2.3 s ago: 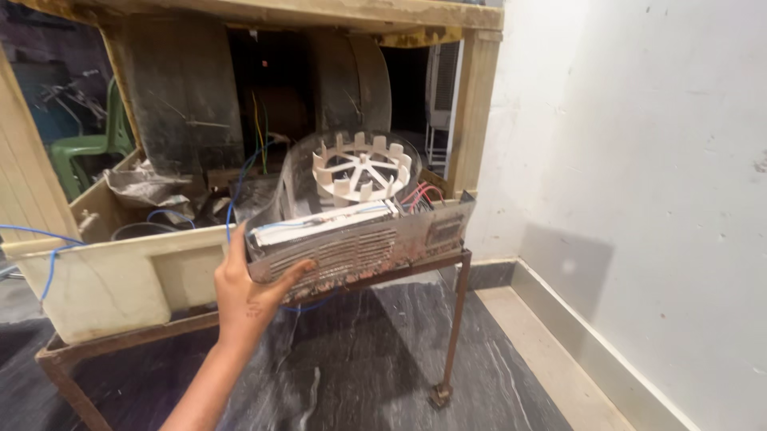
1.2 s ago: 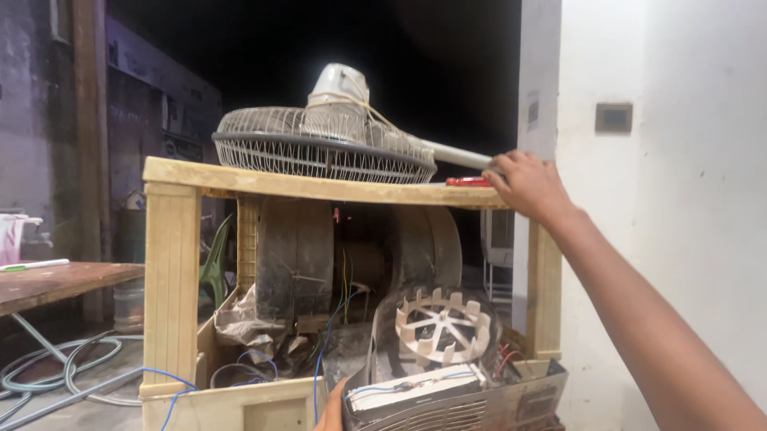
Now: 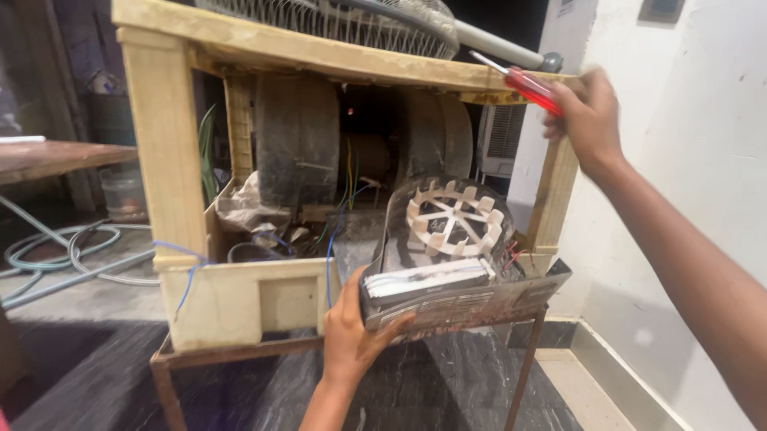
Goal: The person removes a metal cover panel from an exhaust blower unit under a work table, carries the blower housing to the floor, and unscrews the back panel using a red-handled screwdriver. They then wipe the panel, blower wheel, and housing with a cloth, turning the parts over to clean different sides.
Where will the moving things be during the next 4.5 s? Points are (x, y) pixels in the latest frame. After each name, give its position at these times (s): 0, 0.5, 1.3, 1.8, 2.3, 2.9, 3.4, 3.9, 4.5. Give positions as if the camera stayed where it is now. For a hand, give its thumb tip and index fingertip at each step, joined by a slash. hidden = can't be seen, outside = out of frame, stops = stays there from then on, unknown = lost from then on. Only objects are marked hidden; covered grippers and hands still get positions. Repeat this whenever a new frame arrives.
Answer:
black blower housing with white wheel: (446, 261) (458, 260) (443, 271) (439, 290) (448, 303) (498, 410) outside outside outside
red-handled screwdriver: (531, 90) (619, 277) (505, 373) (483, 398) (505, 394) hidden hidden hidden outside
white rectangular heating element: (428, 279) (442, 269) (441, 297) (428, 340) (450, 359) outside outside outside outside
left hand: (415, 315)/(368, 267) (439, 307)/(383, 260) (408, 333)/(351, 281) (367, 305)/(339, 301) (362, 303)/(370, 308) (408, 403)/(401, 400) outside outside outside
right hand: (548, 80)/(555, 80) (643, 234)/(648, 230) (507, 291)/(491, 317) (487, 333)/(473, 342) (503, 338)/(484, 347) (534, 426)/outside outside outside outside

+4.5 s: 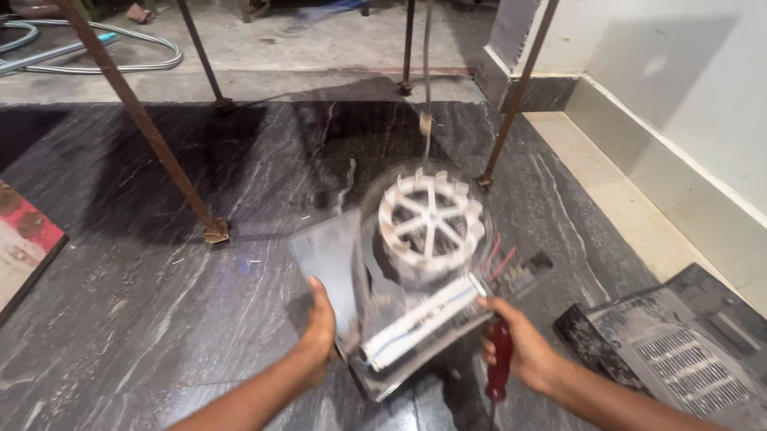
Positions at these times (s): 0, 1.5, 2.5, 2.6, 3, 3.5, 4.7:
black blower housing with white wheel: (413, 278) (408, 368) (424, 380) (418, 379) (410, 373) (412, 366) (411, 362)
red-handled screwdriver: (499, 365) outside outside (622, 430) (588, 413) (601, 366) hidden
white rectangular heating element: (423, 321) (413, 414) outside outside (429, 417) (440, 405) (453, 405)
dusty black vented cover panel: (677, 353) (677, 353) (677, 353) (677, 353) (677, 353) (700, 361) (699, 401)
blue and grey power cord: (427, 72) (277, 208) (287, 217) stops
left hand: (317, 283)/(318, 311) (358, 281)/(346, 262) (417, 350)/(405, 330) (421, 377)/(409, 350) outside/(391, 417) outside/(406, 418) outside/(446, 366)
right hand: (483, 305)/(485, 320) (491, 367)/(488, 396) (602, 404)/(587, 413) (591, 382)/(570, 392) (556, 373)/(542, 367) (587, 398)/(592, 356) outside

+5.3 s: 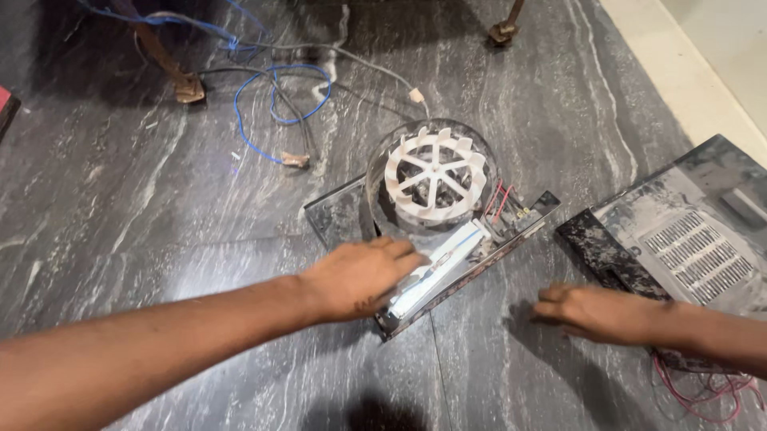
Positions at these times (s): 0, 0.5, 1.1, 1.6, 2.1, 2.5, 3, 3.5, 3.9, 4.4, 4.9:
white rectangular heating element: (437, 268) (426, 275) (420, 270) (421, 269) (434, 209) (462, 176) (419, 274) (423, 270) (422, 271) (427, 266) (450, 248)
left hand: (386, 287)/(417, 257) (301, 297)/(364, 272) (349, 275)/(385, 252) (323, 259)/(351, 228) (359, 257)/(362, 215) (338, 256)/(348, 220) (328, 252)/(348, 231) (402, 310)/(413, 253) (395, 305)/(402, 256) (394, 301)/(421, 248) (417, 268)/(439, 232)
right hand: (562, 329)/(538, 317) (473, 245)/(464, 235) (447, 269)/(426, 247) (453, 264)/(432, 241) (471, 222)/(456, 201) (482, 207)/(469, 180) (462, 239)/(423, 235) (466, 254)/(427, 245) (468, 249)/(431, 242) (480, 240)/(434, 235) (493, 214)/(457, 219)

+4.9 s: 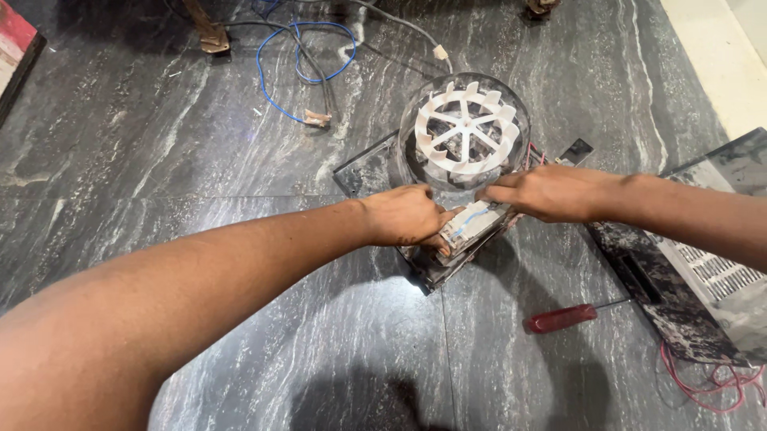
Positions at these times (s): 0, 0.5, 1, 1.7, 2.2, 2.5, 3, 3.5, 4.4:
black blower housing with white wheel: (449, 182) (451, 181) (450, 184) (513, 196) (480, 155) (476, 148) (450, 144) (436, 137) (483, 259)
white rectangular heating element: (471, 223) (464, 238) (458, 239) hidden hidden hidden hidden hidden (430, 285)
left hand: (437, 240)/(461, 206) (411, 241)/(439, 185) (406, 267)/(423, 186) (413, 197)/(392, 185) (386, 126)/(359, 115) (382, 116)/(372, 109) (417, 143)/(386, 55) (383, 130)/(372, 50) (417, 307)/(427, 294)
right hand: (519, 191)/(481, 194) (497, 247)/(456, 204) (491, 246)/(474, 207) (473, 193)/(472, 190) (465, 117)/(451, 84) (501, 188)/(468, 71) (486, 139)/(437, 45) (489, 44)/outside (613, 245)/(573, 271)

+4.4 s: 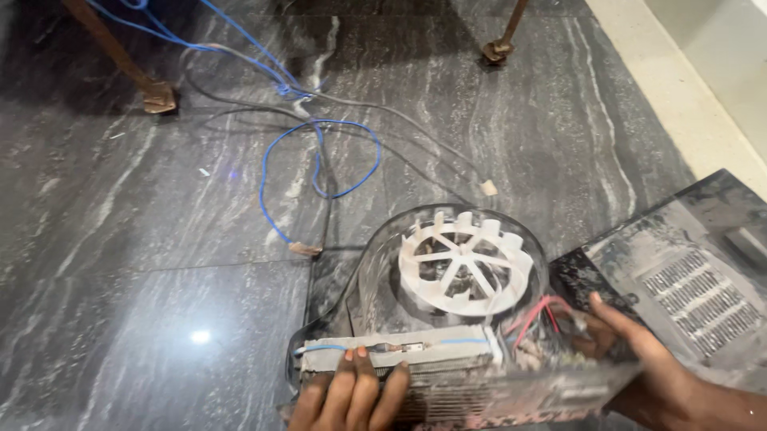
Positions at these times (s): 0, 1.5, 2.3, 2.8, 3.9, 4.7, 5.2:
black blower housing with white wheel: (449, 323) (477, 292) (374, 309) (391, 316) (390, 332) stops
red-handled screwdriver: (542, 388) (542, 388) (542, 388) (529, 397) (437, 140) (418, 189) (412, 189)
left hand: (383, 380)/(393, 365) (397, 405)/(377, 282) (259, 352)/(281, 353) (287, 417)/(291, 376) (387, 270)/(383, 231) (399, 247)/(405, 229) (396, 249)/(402, 237)
right hand: (587, 297)/(551, 322) (640, 248)/(644, 275) (573, 405)/(551, 362) (570, 397)/(539, 373) (447, 151)/(449, 53) (427, 195)/(438, 127) (421, 200)/(431, 133)

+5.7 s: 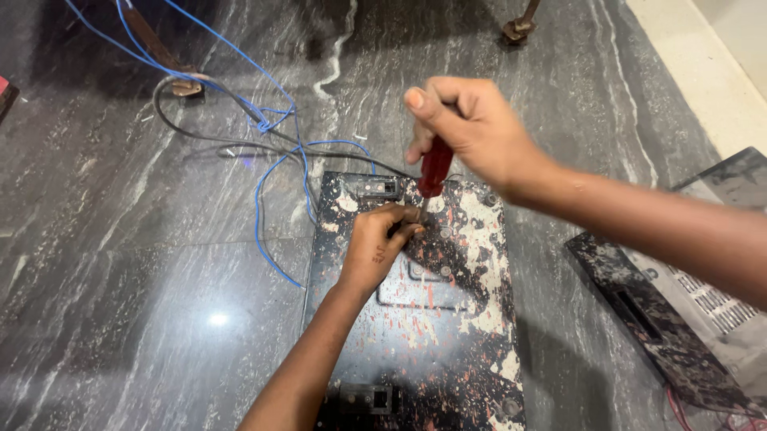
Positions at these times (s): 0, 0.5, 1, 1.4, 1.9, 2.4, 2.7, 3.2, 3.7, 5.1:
left hand: (418, 228)/(421, 215) (421, 226)/(424, 213) (432, 222)/(433, 211) (433, 221)/(430, 207) (435, 216)/(428, 205) (434, 217)/(422, 212) (433, 215)/(427, 206) (442, 210)/(437, 199) (437, 202)/(432, 190) (436, 204)/(435, 195)
right hand: (418, 107)/(433, 135) (428, 98)/(437, 141) (444, 88)/(450, 132) (431, 101)/(418, 129) (437, 93)/(419, 103) (407, 147)/(406, 123) (414, 169)/(407, 153) (441, 129)/(430, 116) (428, 124)/(416, 111) (442, 147)/(411, 115)

